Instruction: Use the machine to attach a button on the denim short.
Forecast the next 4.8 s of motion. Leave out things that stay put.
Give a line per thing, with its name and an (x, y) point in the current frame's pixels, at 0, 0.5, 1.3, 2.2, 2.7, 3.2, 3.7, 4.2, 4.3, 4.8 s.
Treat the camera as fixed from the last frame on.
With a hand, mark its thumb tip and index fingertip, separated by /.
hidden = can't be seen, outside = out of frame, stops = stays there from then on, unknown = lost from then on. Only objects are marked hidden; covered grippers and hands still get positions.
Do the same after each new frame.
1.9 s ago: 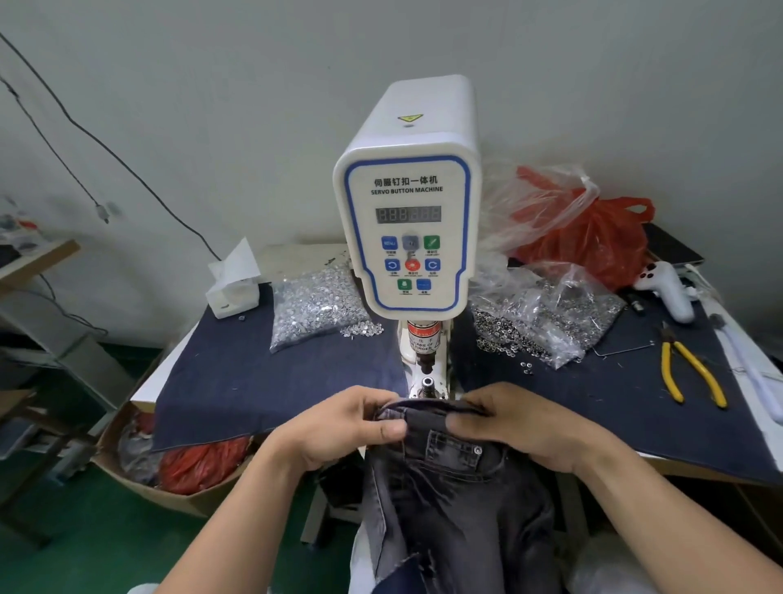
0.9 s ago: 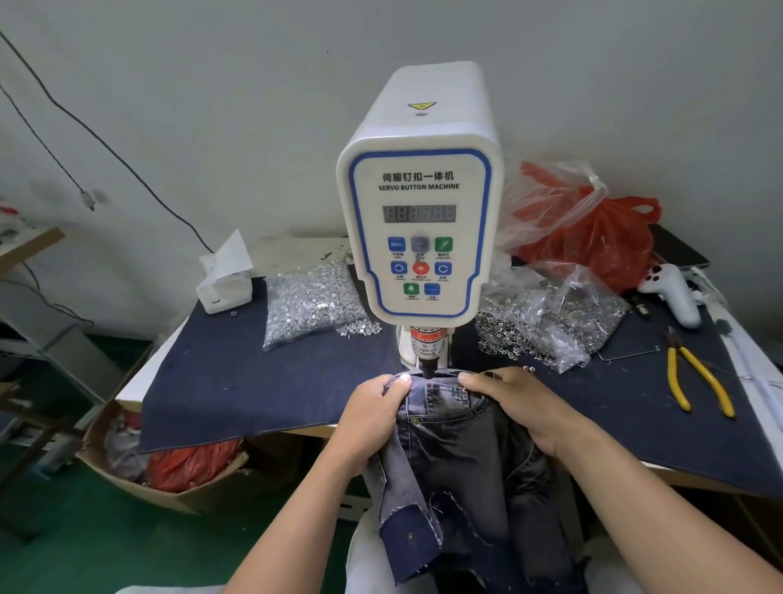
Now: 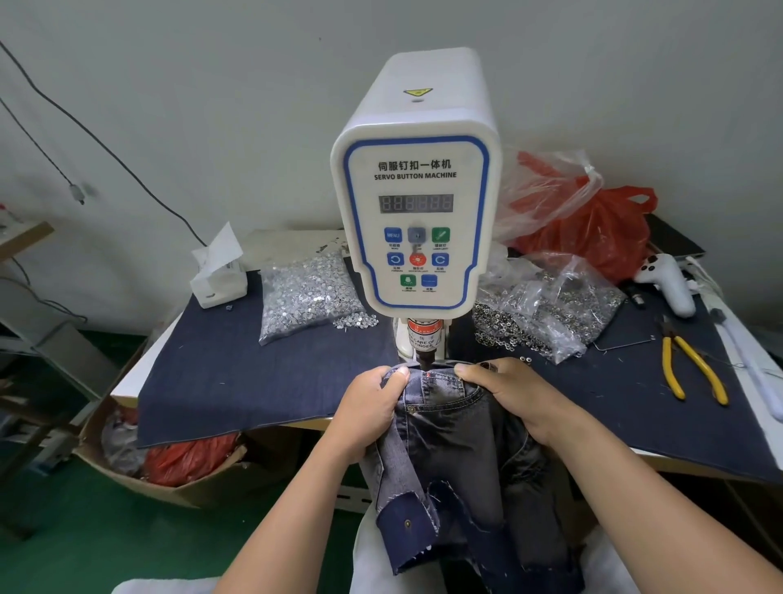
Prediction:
dark grey denim shorts: (459, 468) (459, 468) (443, 474) (418, 500) (377, 503) (364, 491) (364, 457) stops
left hand: (405, 363)/(395, 395) (404, 364)/(403, 394) (402, 406)/(411, 379) (394, 421)/(384, 382) (341, 374)/(369, 372) (323, 349)/(338, 364) (344, 315)/(340, 320) (339, 320)/(339, 322) (339, 321)/(338, 324) (337, 326)/(337, 333)
right hand: (454, 367)/(461, 392) (454, 369)/(463, 392) (436, 367)/(424, 393) (453, 447)/(467, 439) (557, 335)/(550, 338) (550, 322)/(557, 318) (527, 321)/(528, 328) (506, 325)/(511, 330) (490, 331)/(494, 340) (463, 350)/(462, 362)

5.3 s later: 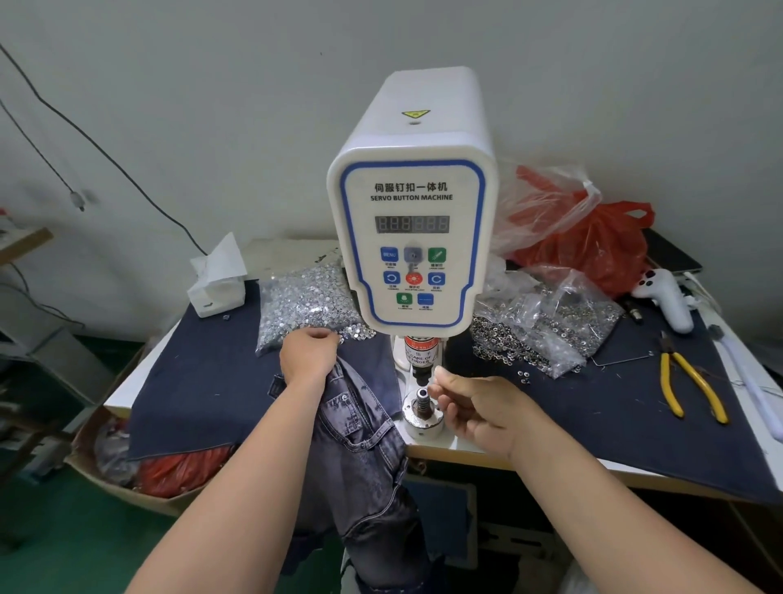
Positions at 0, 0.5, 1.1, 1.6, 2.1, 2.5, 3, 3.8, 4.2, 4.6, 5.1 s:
dark grey denim shorts: (357, 472) (354, 483) (394, 509) (413, 511) (409, 512) (409, 514) (422, 522) (411, 525) (408, 529) (404, 529) (398, 525)
left hand: (333, 335)/(337, 333) (339, 342)/(338, 341) (387, 382)/(391, 378) (422, 385)/(419, 388) (420, 390)/(420, 394) (421, 386)/(418, 385) (367, 361)/(383, 394) (311, 406)/(337, 402) (325, 395)/(337, 400) (392, 397)/(413, 394) (407, 421)/(397, 423)
right hand: (430, 375)/(429, 387) (423, 382)/(420, 395) (427, 379)/(422, 388) (485, 383)/(467, 397) (486, 382)/(467, 398) (475, 391)/(461, 403) (453, 437)/(476, 460) (456, 425)/(473, 448) (464, 415)/(470, 418) (420, 464)/(410, 425) (449, 459)/(456, 457)

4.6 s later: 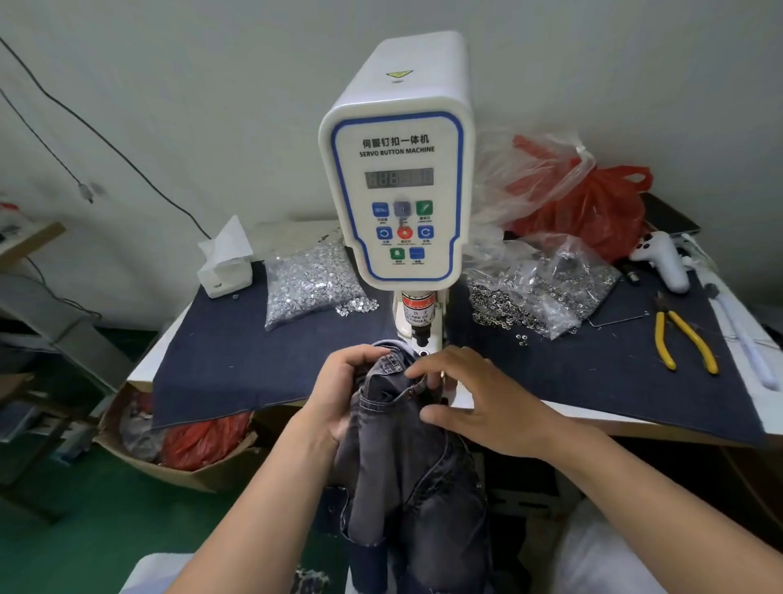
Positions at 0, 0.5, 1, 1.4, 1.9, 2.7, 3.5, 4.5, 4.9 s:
dark grey denim shorts: (406, 472) (402, 470) (472, 487) (422, 489) (443, 486) (438, 455) (441, 455) (439, 484) (472, 480)
left hand: (393, 356)/(412, 354) (407, 378)/(399, 381) (439, 435)/(429, 427) (410, 386)/(412, 388) (409, 395)/(398, 403) (404, 356)/(406, 364) (400, 359)/(404, 367) (434, 393)/(434, 395) (428, 403)/(432, 397)
right hand: (419, 413)/(409, 379) (448, 411)/(453, 408) (449, 394)/(462, 393) (446, 423)/(448, 410) (445, 391)/(449, 404) (445, 349)/(434, 359) (448, 348)/(434, 360) (459, 383)/(465, 394) (476, 381)/(490, 391)

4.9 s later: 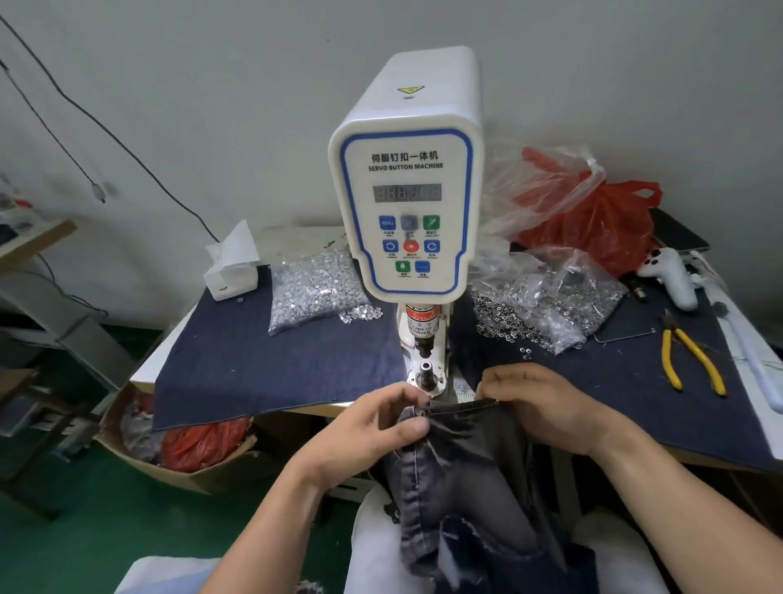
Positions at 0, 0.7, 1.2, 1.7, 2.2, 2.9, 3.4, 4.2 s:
dark grey denim shorts: (471, 496) (356, 454) (363, 444) (367, 447) (365, 445) (362, 438) (363, 441) (387, 470)
left hand: (429, 416)/(433, 409) (310, 313)/(339, 338) (356, 314)/(348, 318) (348, 313)/(349, 314) (344, 319)/(348, 320) (339, 317)/(341, 316) (348, 321)/(353, 316) (378, 354)/(383, 351)
right hand: (478, 395)/(492, 406) (568, 311)/(567, 306) (514, 322)/(516, 324) (507, 324)/(516, 331) (508, 318)/(515, 329) (510, 320)/(513, 324) (488, 344)/(483, 346) (424, 359)/(425, 365)

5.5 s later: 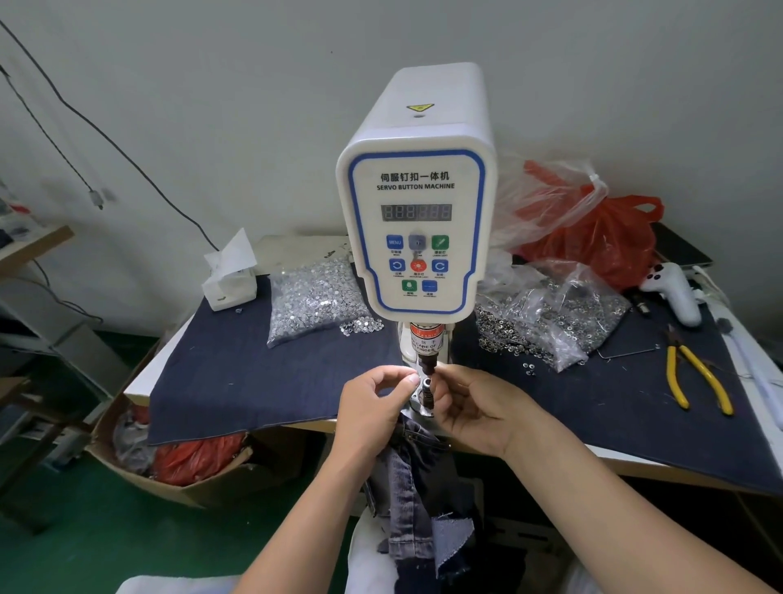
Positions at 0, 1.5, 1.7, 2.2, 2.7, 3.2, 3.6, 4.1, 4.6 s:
dark grey denim shorts: (422, 508) (413, 505) (407, 506) (439, 527) (456, 510) (462, 473) (457, 471) stops
left hand: (415, 375)/(418, 374) (407, 366)/(408, 372) (399, 356)/(402, 369) (430, 453)/(430, 450) (422, 418)/(408, 437) (409, 389)/(411, 392) (408, 387)/(410, 388) (413, 390)/(410, 387) (414, 391)/(409, 386)
right hand: (427, 369)/(425, 378) (434, 455)/(429, 443) (428, 464)/(441, 452) (446, 448)/(455, 461) (444, 411)/(445, 424) (451, 380)/(446, 386) stops

